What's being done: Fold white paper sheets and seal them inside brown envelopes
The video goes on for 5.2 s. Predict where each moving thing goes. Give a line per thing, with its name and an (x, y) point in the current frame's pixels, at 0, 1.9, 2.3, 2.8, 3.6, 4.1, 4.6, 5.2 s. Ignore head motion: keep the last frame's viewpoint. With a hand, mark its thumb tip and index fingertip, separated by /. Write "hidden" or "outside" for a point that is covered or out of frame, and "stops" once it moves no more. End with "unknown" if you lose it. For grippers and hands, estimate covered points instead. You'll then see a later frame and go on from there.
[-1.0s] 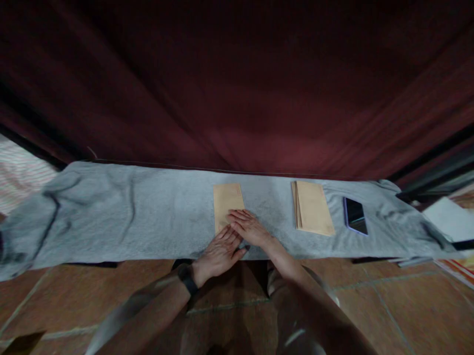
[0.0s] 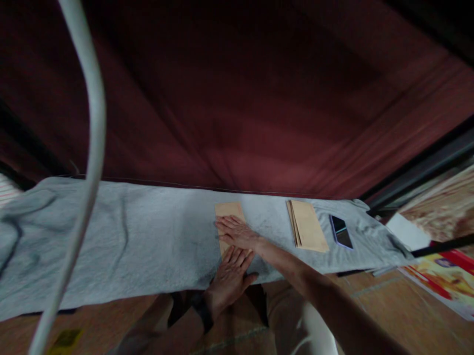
left hand: (255, 277)/(256, 254) (243, 279)/(252, 256) (256, 282)/(254, 252) (255, 283)/(248, 251) (249, 285)/(239, 252) (246, 279)/(232, 250) (230, 258)/(229, 243) (240, 242)/(239, 228)
right hand: (222, 234)/(216, 222) (253, 233)/(250, 238) (249, 240)/(252, 241) (246, 244)/(247, 230) (249, 249)/(248, 233) (253, 246)/(254, 231) (252, 244)/(250, 243) (249, 244)/(251, 236)

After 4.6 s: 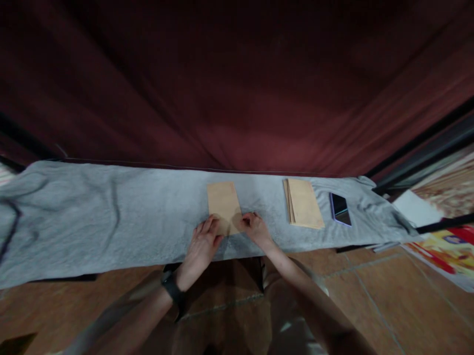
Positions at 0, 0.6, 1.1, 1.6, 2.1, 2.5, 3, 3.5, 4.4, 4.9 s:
brown paper envelope: (224, 207) (225, 206) (223, 207) (223, 209) (224, 209) (228, 190) (239, 208) stops
left hand: (219, 235)/(219, 222) (228, 220)/(228, 207) (233, 212)/(236, 201) (235, 205)/(237, 195) (240, 240)/(239, 222) (221, 201)/(223, 198) (232, 217)/(231, 226) (228, 220)/(227, 211) (239, 231)/(229, 211) (226, 218)/(220, 205)
right hand: (242, 222)/(241, 222) (238, 222)/(241, 215) (237, 224)/(237, 217) (238, 224)/(238, 216) (239, 223)/(238, 215) (256, 200)/(254, 195) (257, 202)/(256, 193) (237, 213)/(236, 205) (258, 197)/(261, 190) (248, 210)/(250, 198)

